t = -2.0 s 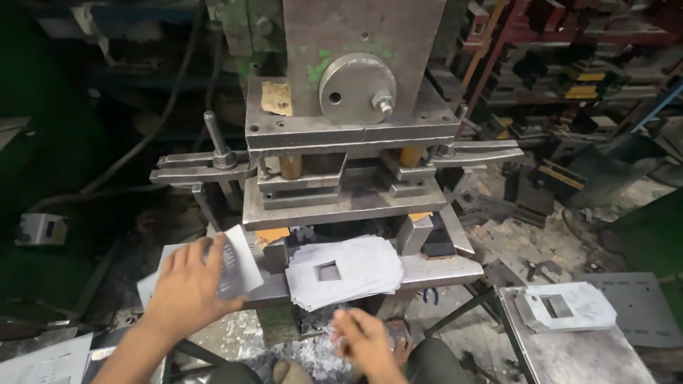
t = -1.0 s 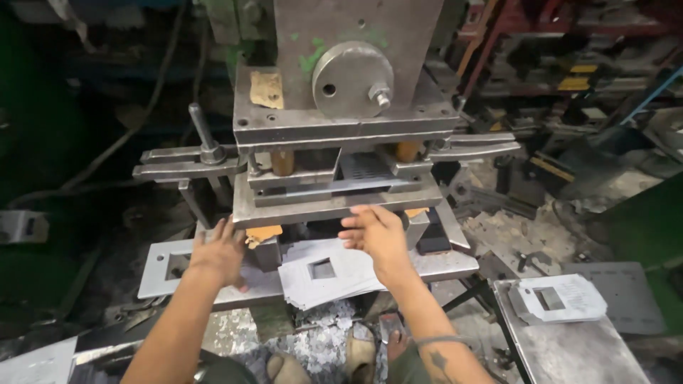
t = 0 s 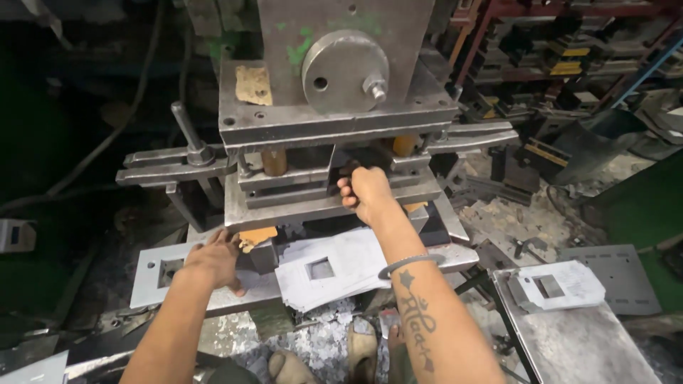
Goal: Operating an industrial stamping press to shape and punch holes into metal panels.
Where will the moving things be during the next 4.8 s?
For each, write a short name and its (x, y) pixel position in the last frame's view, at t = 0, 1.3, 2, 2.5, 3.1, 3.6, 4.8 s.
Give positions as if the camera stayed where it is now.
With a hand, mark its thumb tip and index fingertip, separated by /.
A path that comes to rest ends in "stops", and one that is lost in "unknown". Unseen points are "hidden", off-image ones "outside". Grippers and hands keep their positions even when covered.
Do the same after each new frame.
slotted metal panel with square window: (350, 165) (332, 266) (332, 266) (332, 266) (332, 266) (332, 266) hidden
slotted metal panel with square window: (188, 273) (203, 285) (339, 175) (341, 167) (340, 168) (341, 175) hidden
slotted metal panel with square window: hidden (166, 279) (166, 279) (166, 279) (166, 279) (166, 279) (315, 281)
left hand: (238, 296)/(237, 236) (254, 320)/(230, 243) (239, 283)/(214, 238) (223, 296)/(228, 232) (221, 298)/(235, 233) (221, 297)/(236, 234) (287, 335)/(281, 238)
right hand: (350, 171)/(346, 176) (323, 308)/(311, 307) (387, 194)/(375, 203) (342, 176)/(335, 182) (341, 167)/(337, 180) (347, 180)/(335, 178) (344, 284)/(341, 268)

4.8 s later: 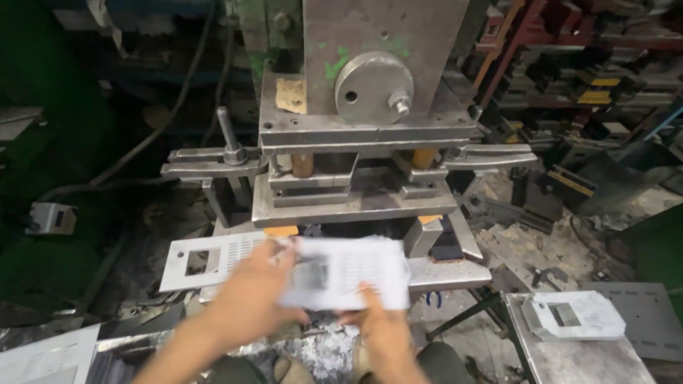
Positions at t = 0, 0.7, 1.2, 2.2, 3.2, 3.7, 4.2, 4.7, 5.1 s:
slotted metal panel with square window: (339, 274) (365, 175) (367, 174) (359, 212) (353, 255) (351, 273) stops
slotted metal panel with square window: (217, 261) (217, 261) (217, 261) (213, 260) (354, 268) (359, 185) (361, 181) (374, 179) (371, 174)
left hand: (307, 326)/(307, 234) (243, 296)/(256, 236) (246, 298)/(256, 234) (244, 294)/(254, 231) (284, 332)/(256, 247) (252, 299)/(246, 231) (246, 299)/(247, 236) stops
right hand: (362, 286)/(360, 272) (363, 178)/(357, 186) (372, 186)/(364, 182) (386, 229)/(384, 237) (393, 269)/(389, 259) (390, 217)/(380, 216) (381, 183)/(373, 188) (373, 192)/(372, 192) (384, 183)/(377, 177)

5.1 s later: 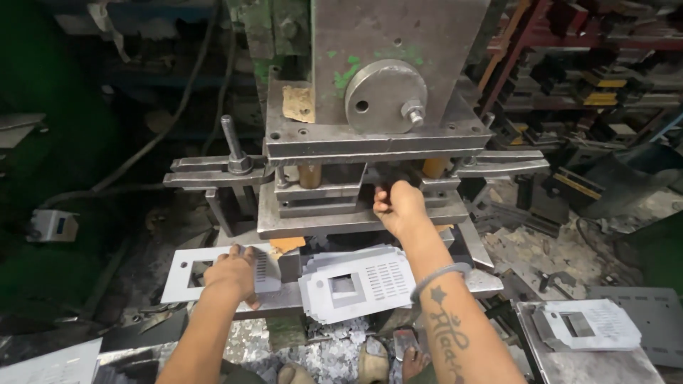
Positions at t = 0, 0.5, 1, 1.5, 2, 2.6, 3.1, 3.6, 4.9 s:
slotted metal panel with square window: (378, 180) (375, 176) (377, 182) (371, 273) (363, 282) stops
slotted metal panel with square window: (219, 272) (219, 272) (219, 272) (217, 272) (248, 337) (375, 233) (375, 205) (369, 182) (370, 188)
left hand: (252, 311)/(249, 246) (254, 309)/(252, 249) (254, 310)/(251, 247) (248, 308)/(259, 241) (277, 365)/(281, 289) (268, 307)/(259, 250) (259, 319)/(263, 252) stops
right hand: (391, 189)/(384, 182) (384, 192)/(377, 189) (381, 182)/(375, 183) (400, 295)/(391, 301) (317, 349)/(308, 343) (432, 216)/(426, 221) (426, 219)/(421, 219) (364, 192)/(364, 205) (379, 184)/(370, 184)

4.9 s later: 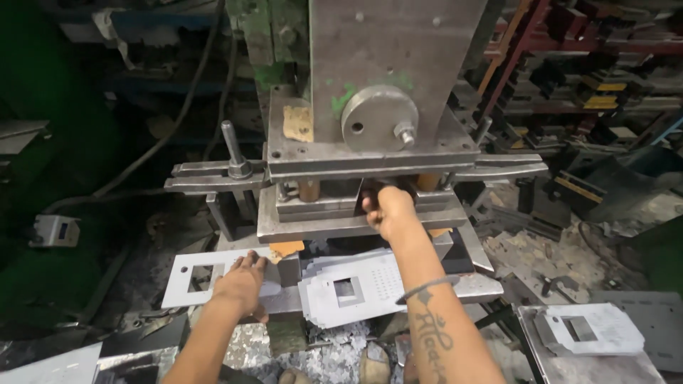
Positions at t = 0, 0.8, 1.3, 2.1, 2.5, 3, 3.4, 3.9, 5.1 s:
slotted metal panel with square window: (370, 195) (363, 288) (363, 288) (363, 288) (363, 288) (363, 288) (363, 288) (363, 288) hidden
slotted metal panel with square window: (219, 277) (220, 280) (275, 342) (364, 213) (358, 208) (378, 198) (373, 188) (377, 188) (369, 268)
left hand: (259, 325)/(264, 257) (252, 309)/(258, 249) (304, 381)/(305, 306) (261, 298)/(244, 252) (261, 324)/(252, 254) (257, 324)/(252, 256) (258, 327)/(250, 258) (263, 328)/(253, 257) (252, 302)/(256, 242)

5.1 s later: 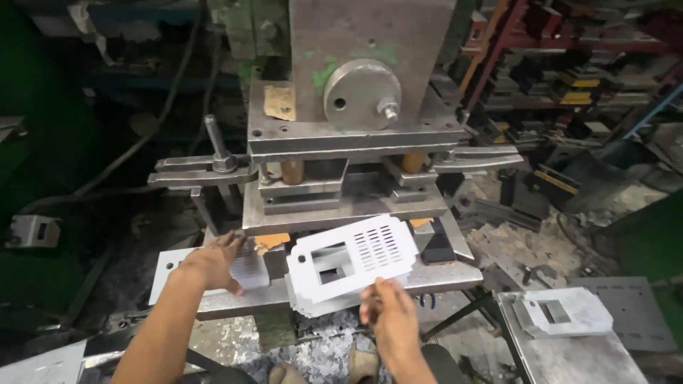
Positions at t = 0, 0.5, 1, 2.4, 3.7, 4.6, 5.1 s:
slotted metal panel with square window: (352, 257) (346, 276) (346, 276) (346, 276) (346, 276) hidden hidden
slotted metal panel with square window: (208, 273) (216, 294) (334, 279) (356, 177) (346, 199) (348, 280) (348, 280)
slotted metal panel with square window: hidden (206, 265) (206, 265) (206, 265) (200, 285) (309, 323) (360, 176)
left hand: (235, 295)/(239, 235) (237, 317)/(235, 251) (236, 269)/(232, 252) (248, 299)/(248, 239) (244, 284)/(241, 241) (270, 329)/(248, 280) (250, 301)/(227, 261)
right hand: (382, 281)/(375, 286) (336, 338)/(327, 347) (377, 285)/(366, 283) (366, 184)/(356, 188) (365, 207)/(363, 210) (349, 316)/(344, 323) (376, 219)/(365, 219)

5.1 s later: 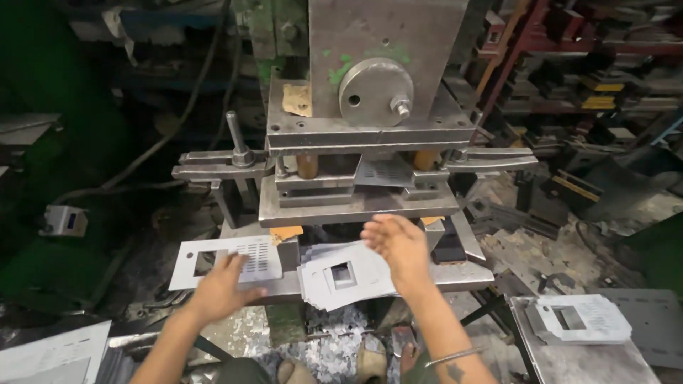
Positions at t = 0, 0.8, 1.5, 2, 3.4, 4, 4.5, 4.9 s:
slotted metal panel with square window: (374, 174) (372, 180) (370, 177) (369, 187) (356, 274) stops
slotted metal panel with square window: (225, 262) (225, 262) (225, 262) (225, 262) (361, 185) (371, 177) stops
left hand: (264, 293)/(242, 255) (251, 299)/(262, 244) (245, 292)/(262, 234) (249, 294)/(261, 239) (262, 285)/(250, 239) (250, 302)/(251, 253) (252, 304)/(251, 253) (248, 296)/(253, 260)
right hand: (388, 217)/(377, 217) (378, 191)/(373, 187) (378, 187)/(374, 186) (381, 187)/(373, 182) (408, 197)/(399, 201) (366, 189)/(363, 201) (382, 192)/(374, 190) (382, 192)/(374, 192)

